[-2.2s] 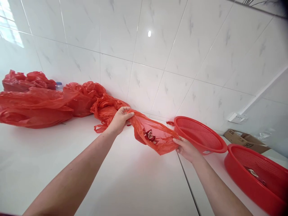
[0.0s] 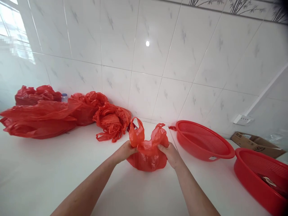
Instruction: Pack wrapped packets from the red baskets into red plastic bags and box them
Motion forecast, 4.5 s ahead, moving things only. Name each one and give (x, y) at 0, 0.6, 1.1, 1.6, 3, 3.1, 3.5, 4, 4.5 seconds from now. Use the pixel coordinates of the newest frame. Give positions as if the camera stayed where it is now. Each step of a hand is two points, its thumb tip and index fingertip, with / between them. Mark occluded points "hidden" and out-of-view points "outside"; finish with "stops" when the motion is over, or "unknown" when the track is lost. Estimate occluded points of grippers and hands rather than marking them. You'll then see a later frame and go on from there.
red plastic bag: (147, 155) (145, 149) (147, 155) (142, 158) (144, 161) (144, 162) (144, 164) (146, 160) (147, 151)
left hand: (141, 148)/(142, 144) (135, 138)/(136, 139) (138, 142)/(140, 142) (137, 141)/(140, 144) (139, 142)/(139, 145) (140, 142)/(139, 145) (144, 147)/(142, 149) (140, 143)/(139, 146) (132, 138)/(130, 141)
right hand: (160, 143)/(156, 140) (162, 136)/(155, 139) (159, 138)/(157, 140) (148, 139)/(140, 141) (145, 147)/(143, 141) (143, 148)/(143, 141) (146, 148)/(145, 148) (155, 142)/(153, 140) (162, 144)/(159, 143)

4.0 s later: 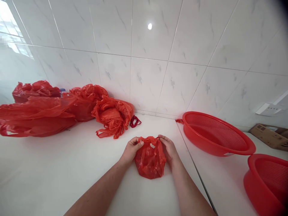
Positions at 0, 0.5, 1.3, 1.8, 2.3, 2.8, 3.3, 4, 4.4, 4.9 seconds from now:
red plastic bag: (150, 159) (151, 149) (135, 155) (73, 143) (51, 151) stops
red plastic bag: hidden hidden hidden hidden hidden (78, 93) (150, 138) (141, 140) (144, 143) (152, 148)
left hand: (143, 141)/(141, 144) (134, 135)/(132, 138) (128, 152)/(131, 148) (63, 142)/(56, 134) (60, 118)/(51, 103) (81, 102)/(80, 99) (144, 143)/(144, 142) (128, 147)/(129, 139) (135, 143)/(140, 140) (136, 146)/(136, 147)
right hand: (161, 138)/(158, 137) (168, 140)/(165, 139) (153, 142)/(152, 143) (151, 145)/(150, 145) (151, 144)/(150, 144) (150, 142)/(149, 146) (151, 143)/(147, 136) (163, 144)/(160, 142) (157, 142)/(159, 149) (144, 146)/(141, 148)

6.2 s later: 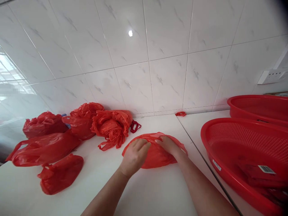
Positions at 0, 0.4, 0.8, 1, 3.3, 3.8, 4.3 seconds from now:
handful of flat red packets: (261, 174) (261, 174) (261, 174) (261, 174) hidden outside (211, 129)
left hand: (144, 147)/(150, 143) (146, 159)/(146, 143) (157, 167)/(161, 149) (155, 178)/(158, 153) (136, 146)/(139, 142) (136, 146)/(139, 143) (136, 146)/(138, 144)
right hand: (157, 141)/(160, 146) (161, 143)/(158, 142) (158, 148)/(156, 146) (161, 145)/(159, 144) outside/(239, 161) (244, 171)/(263, 190) (215, 139)/(197, 128)

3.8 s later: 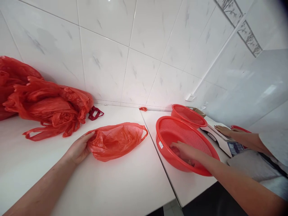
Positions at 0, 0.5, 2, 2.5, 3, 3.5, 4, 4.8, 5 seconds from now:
handful of flat red packets: (184, 156) (163, 121) (118, 141) (118, 141) (118, 141) (118, 141) (118, 141) (115, 142) (114, 143)
handful of small wrapped packets: (180, 156) (180, 156) hidden hidden hidden (132, 127) (120, 144) (117, 146) (116, 146)
left hand: (97, 133)/(100, 131) (97, 133)/(100, 132) (96, 134)/(101, 131) (97, 134)/(101, 131) (97, 134)/(102, 131) (97, 133)/(101, 132) (97, 133)/(99, 133) (93, 132)/(94, 130) (93, 131)/(97, 131)
right hand: (172, 145)/(177, 152) (164, 127)/(156, 119) (169, 142)/(168, 150) unknown

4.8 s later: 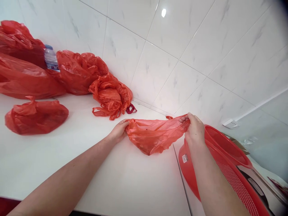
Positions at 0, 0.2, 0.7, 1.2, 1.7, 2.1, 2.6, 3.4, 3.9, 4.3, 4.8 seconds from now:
red plastic bag: (154, 135) (149, 139) (158, 131) (156, 134) (147, 137) (146, 143) (145, 142) (146, 146) (143, 147) (142, 148) (147, 145)
left hand: (133, 123)/(134, 122) (135, 122)/(136, 123) (137, 123)/(136, 117) (148, 138)/(144, 122) (130, 120)/(130, 119) (135, 126)/(135, 126) (139, 125)/(138, 128) (143, 133)/(140, 121) (138, 127)/(136, 129) (141, 130)/(144, 130) (140, 132)/(140, 134)
right hand: (185, 114)/(184, 118) (167, 119)/(164, 121) (168, 107)/(168, 108) (161, 113)/(167, 119) (172, 130)/(180, 113) (157, 125)/(155, 125) (158, 120)/(153, 132) (146, 126)/(149, 134) (149, 128)/(145, 131) (142, 132)/(142, 129) (157, 126)/(154, 123)

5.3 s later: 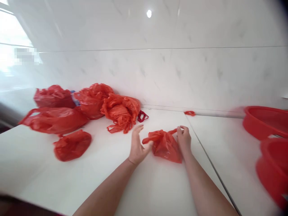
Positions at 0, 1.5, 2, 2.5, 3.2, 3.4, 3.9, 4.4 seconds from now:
red plastic bag: (72, 146) (82, 159) outside hidden hidden hidden hidden hidden
red plastic bag: (165, 146) (91, 147) outside hidden hidden hidden hidden hidden
crumpled bundle of red plastic bags: (121, 112) (121, 112) (121, 112) (121, 112) (121, 112) (126, 114) (125, 113) (126, 116)
left hand: (153, 142)/(146, 130) (80, 152)/(80, 152) outside outside (117, 113)/(119, 109) (124, 108)/(127, 106) (128, 107)/(129, 105) (126, 101)/(129, 98)
right hand: (178, 128)/(178, 128) (160, 136)/(161, 140) (160, 136)/(160, 140) (160, 136)/(160, 140) (161, 134)/(162, 139) stops

